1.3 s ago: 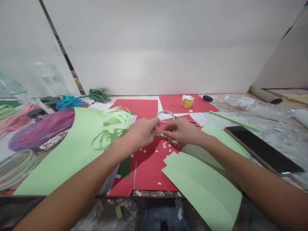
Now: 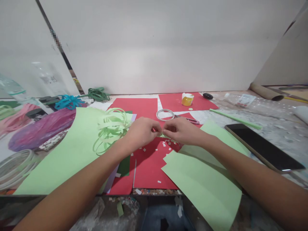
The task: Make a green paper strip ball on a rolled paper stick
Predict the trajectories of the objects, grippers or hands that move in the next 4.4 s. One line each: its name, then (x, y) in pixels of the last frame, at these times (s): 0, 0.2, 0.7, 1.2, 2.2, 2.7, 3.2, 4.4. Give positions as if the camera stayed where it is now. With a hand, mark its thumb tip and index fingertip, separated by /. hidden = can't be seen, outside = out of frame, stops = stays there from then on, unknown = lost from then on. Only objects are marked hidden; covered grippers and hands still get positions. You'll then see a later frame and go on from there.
green paper strip ball on rolled stick: (117, 130) (118, 128) (119, 128) (117, 129) (119, 124) (117, 123) (117, 125) (117, 126)
left hand: (157, 131)/(161, 134) (157, 132)/(161, 135) (158, 133)/(160, 135) (159, 134)/(160, 136) (153, 127)/(154, 132) (156, 127)/(156, 131) (160, 126)/(163, 125) (159, 134)/(162, 136)

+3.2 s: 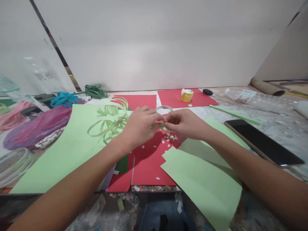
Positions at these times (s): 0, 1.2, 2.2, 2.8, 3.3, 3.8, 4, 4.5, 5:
left hand: (159, 122)/(162, 122) (158, 131)/(161, 133) (158, 129)/(161, 130) (159, 129)/(161, 130) (159, 127)/(161, 129) (158, 127)/(162, 128) (157, 126)/(159, 129) (156, 127)/(157, 128) (160, 127)/(156, 127)
right hand: (167, 126)/(167, 129) (164, 134)/(167, 138) (163, 134)/(165, 137) (163, 132)/(164, 137) (164, 132)/(165, 136) (164, 131)/(165, 135) stops

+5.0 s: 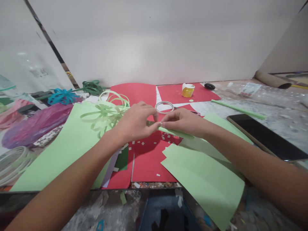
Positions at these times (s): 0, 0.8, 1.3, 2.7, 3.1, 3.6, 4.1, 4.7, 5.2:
green paper strip ball on rolled stick: (111, 113) (110, 113) (110, 111) (107, 92) (110, 87) (102, 83) (98, 59) (135, 29) (144, 39)
left hand: (160, 123)/(156, 124) (157, 122)/(157, 124) (153, 120)/(154, 121) (158, 108)/(159, 106) (155, 103)/(157, 107) (140, 90)/(141, 95) (110, 69)/(117, 83) (141, 45)/(148, 53) (156, 62)/(161, 75)
right hand: (161, 127)/(165, 131) (164, 127)/(164, 131) (166, 125)/(164, 129) (166, 114)/(161, 113) (167, 115)/(157, 109) (168, 110)/(164, 107) (156, 114)/(156, 113) (168, 96)/(167, 117) (171, 95)/(167, 116)

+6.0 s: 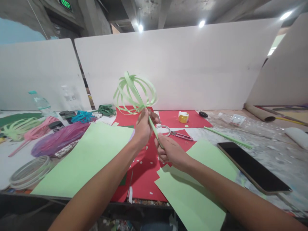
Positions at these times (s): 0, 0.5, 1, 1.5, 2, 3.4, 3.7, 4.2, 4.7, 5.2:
green paper strip ball on rolled stick: (140, 101) (138, 101) (140, 101) (144, 102) (142, 103) (144, 101) (141, 102) (132, 99) (146, 95) (145, 98)
left hand: (146, 106)/(152, 116) (147, 107)/(151, 117) (148, 109)/(153, 120) (152, 112)/(156, 122) (152, 114)/(158, 125) (156, 115)/(160, 126) (151, 111)/(155, 122) (139, 104)/(143, 113) (156, 114)/(161, 119) (156, 116)/(159, 117)
right hand: (157, 132)/(158, 146) (156, 131)/(159, 146) (156, 131)/(158, 147) (154, 135)/(153, 137) (157, 134)/(153, 139) (157, 135)/(154, 143) (155, 132)/(161, 146) (150, 139)/(155, 152) (158, 130)/(153, 143) (160, 129)/(163, 144)

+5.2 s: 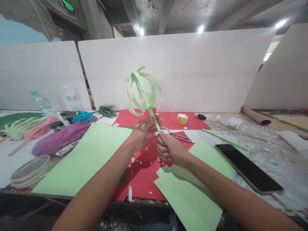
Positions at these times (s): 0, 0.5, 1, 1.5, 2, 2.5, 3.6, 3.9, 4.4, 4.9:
green paper strip ball on rolled stick: (146, 100) (144, 105) (145, 106) (131, 106) (145, 107) (140, 103) (183, 118) stops
left hand: (156, 117)/(159, 119) (154, 112)/(155, 122) (155, 112)/(155, 124) (139, 104)/(140, 115) (156, 113)/(156, 125) (150, 110)/(151, 122) (166, 134)/(161, 140) (170, 134)/(162, 141) (172, 132)/(162, 141) (171, 131)/(163, 141)
right hand: (160, 129)/(162, 144) (155, 133)/(156, 146) (154, 130)/(159, 144) (150, 138)/(155, 151) (153, 132)/(159, 144) (151, 137)/(156, 148) (172, 119)/(171, 123) (172, 118)/(170, 119) (173, 115)/(171, 117) (175, 118)/(172, 118)

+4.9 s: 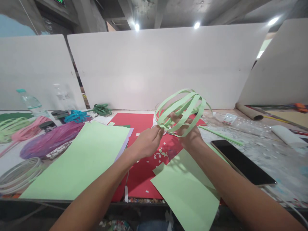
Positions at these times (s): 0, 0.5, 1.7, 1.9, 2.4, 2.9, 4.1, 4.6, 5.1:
green paper strip ball on rolled stick: (180, 115) (182, 113) (183, 114) (183, 114) (184, 112) (182, 114) (140, 97) (143, 101) (136, 101)
left hand: (167, 128)/(159, 139) (165, 130)/(159, 139) (164, 131)/(165, 136) (165, 131)/(165, 137) (161, 129)/(158, 137) (156, 126)/(155, 130) (156, 119)/(157, 123) (154, 116)/(155, 120) (148, 112)/(148, 116)
right hand: (171, 115)/(168, 115) (179, 111)/(177, 110) (181, 112)/(185, 110) (181, 112)/(185, 110) (184, 114)/(186, 111) (183, 115)/(185, 111) unknown

